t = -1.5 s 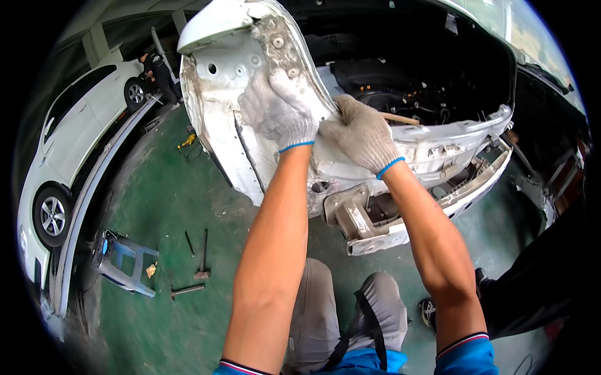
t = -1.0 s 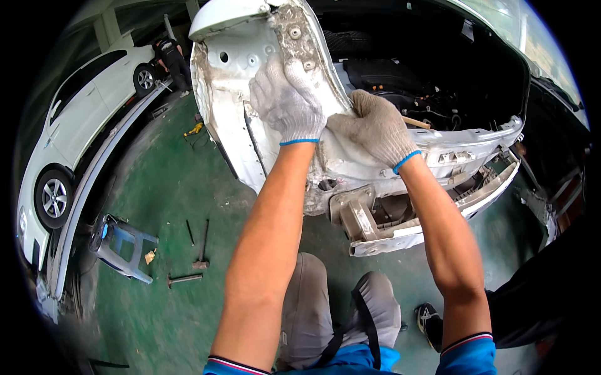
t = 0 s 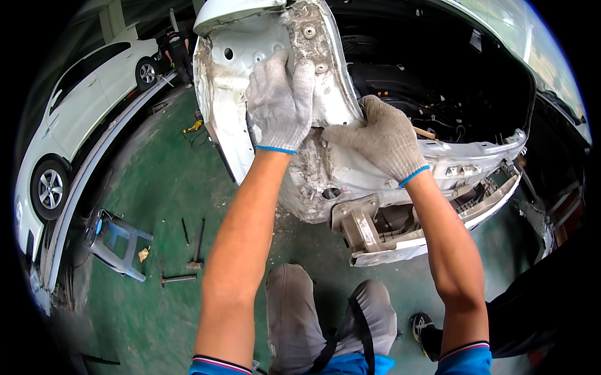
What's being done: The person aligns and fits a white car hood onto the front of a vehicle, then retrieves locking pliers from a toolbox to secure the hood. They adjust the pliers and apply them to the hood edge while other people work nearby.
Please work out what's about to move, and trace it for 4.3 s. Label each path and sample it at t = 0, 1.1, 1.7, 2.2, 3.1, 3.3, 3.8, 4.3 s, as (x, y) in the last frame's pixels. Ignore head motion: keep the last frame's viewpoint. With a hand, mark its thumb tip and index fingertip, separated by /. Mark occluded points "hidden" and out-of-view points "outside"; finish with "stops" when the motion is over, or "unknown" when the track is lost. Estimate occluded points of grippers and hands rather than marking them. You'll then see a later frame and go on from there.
left hand: (311, 68)/(285, 52) (320, 121)/(254, 105) (331, 115)/(267, 97) (292, 107)/(244, 99) (320, 46)/(305, 22) (325, 51)/(303, 23) (277, 65)/(271, 58) (314, 49)/(299, 49)
right hand: (328, 136)/(362, 122) (330, 125)/(363, 123) (329, 122)/(363, 122) (328, 123)/(360, 119) (325, 128)/(363, 124) (326, 130)/(361, 124) (329, 126)/(364, 122) (341, 125)/(368, 119)

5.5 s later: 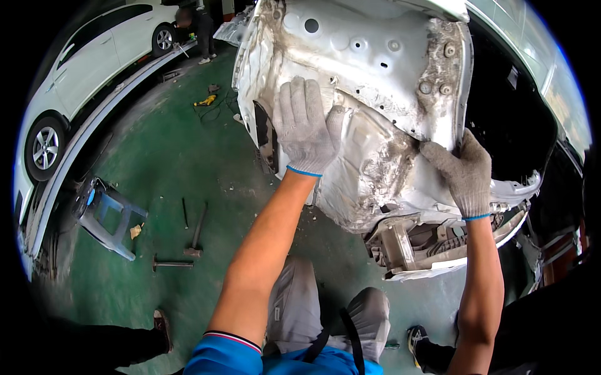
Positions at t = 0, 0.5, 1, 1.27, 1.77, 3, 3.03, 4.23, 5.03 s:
white metal car body panel: (335, 82) (335, 85) (336, 85) (341, 86) (341, 89) (343, 81) (344, 81) (344, 101) (348, 88)
left hand: (341, 107)/(311, 82) (340, 112)/(311, 85) (260, 123)/(237, 111) (263, 121)/(251, 105) (249, 101)/(253, 99) (358, 74)/(342, 51) (370, 71)/(352, 50) (396, 53)/(376, 45) (393, 50)/(378, 46)

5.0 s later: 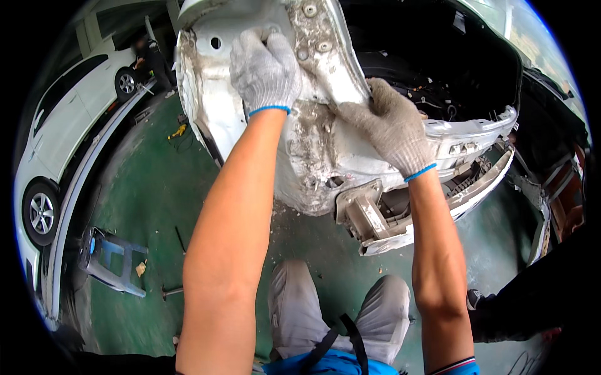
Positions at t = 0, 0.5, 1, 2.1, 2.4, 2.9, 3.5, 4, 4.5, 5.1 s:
white metal car body panel: (246, 82) (243, 80) (237, 83) (237, 87) (245, 85) (257, 81) (255, 78) (252, 77) (259, 76) (269, 71)
left hand: (277, 33)/(268, 36) (278, 34)/(263, 38) (273, 36)/(266, 37) (280, 55)/(269, 52) (246, 188)/(230, 187) (243, 178)/(255, 167) (251, 173)/(264, 160) (251, 177)/(263, 162) (252, 178)/(262, 164) (253, 174)/(264, 158)
right hand: (341, 107)/(359, 98) (334, 107)/(362, 104) (333, 105)/(363, 104) (347, 106)/(365, 98) (341, 106)/(360, 98) (342, 107)/(362, 97) (339, 105)/(361, 97) (338, 106)/(358, 97) (343, 105)/(361, 93) (351, 101)/(366, 89)

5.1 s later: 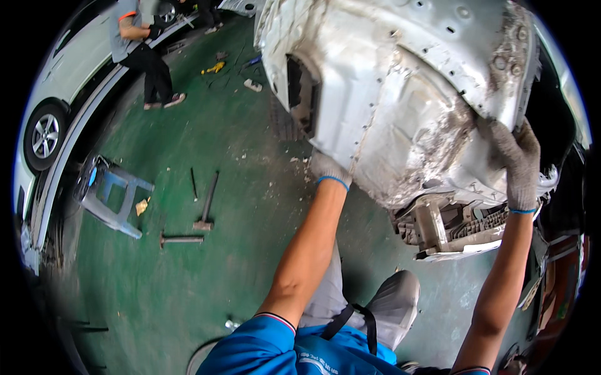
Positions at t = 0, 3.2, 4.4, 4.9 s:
white metal car body panel: (394, 36) (391, 80) (374, 78) (377, 100)
right hand: (493, 121)/(495, 111) (513, 122)/(510, 115) unknown

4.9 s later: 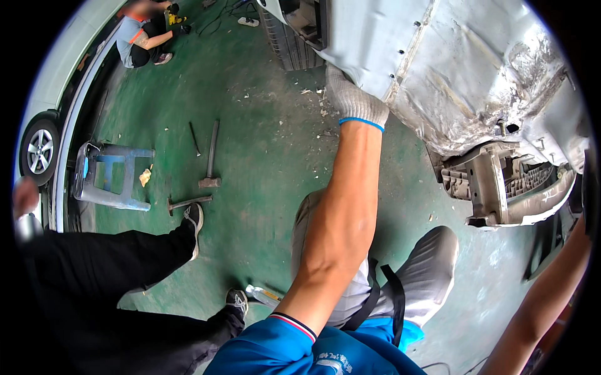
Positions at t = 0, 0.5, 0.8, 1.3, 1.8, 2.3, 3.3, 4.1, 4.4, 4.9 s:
white metal car body panel: (413, 7) outside outside hidden hidden hidden hidden hidden hidden hidden
left hand: (333, 50)/(355, 32) (332, 53)/(353, 34) (339, 54)/(360, 36) (331, 60)/(350, 41) (327, 59)/(350, 40) (327, 57)/(351, 39) (325, 58)/(350, 41) (311, 53)/(334, 44) (325, 59)/(346, 57) (321, 57)/(345, 41)

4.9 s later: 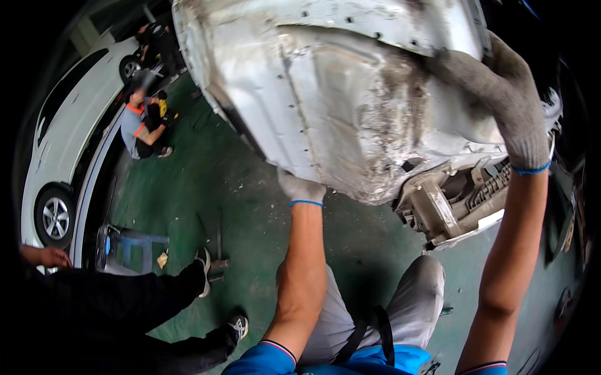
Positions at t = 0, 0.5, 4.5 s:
white metal car body panel: (272, 19) (312, 59) outside
right hand: (445, 60)/(451, 37) (468, 54)/(462, 26) (522, 47)/(509, 32)

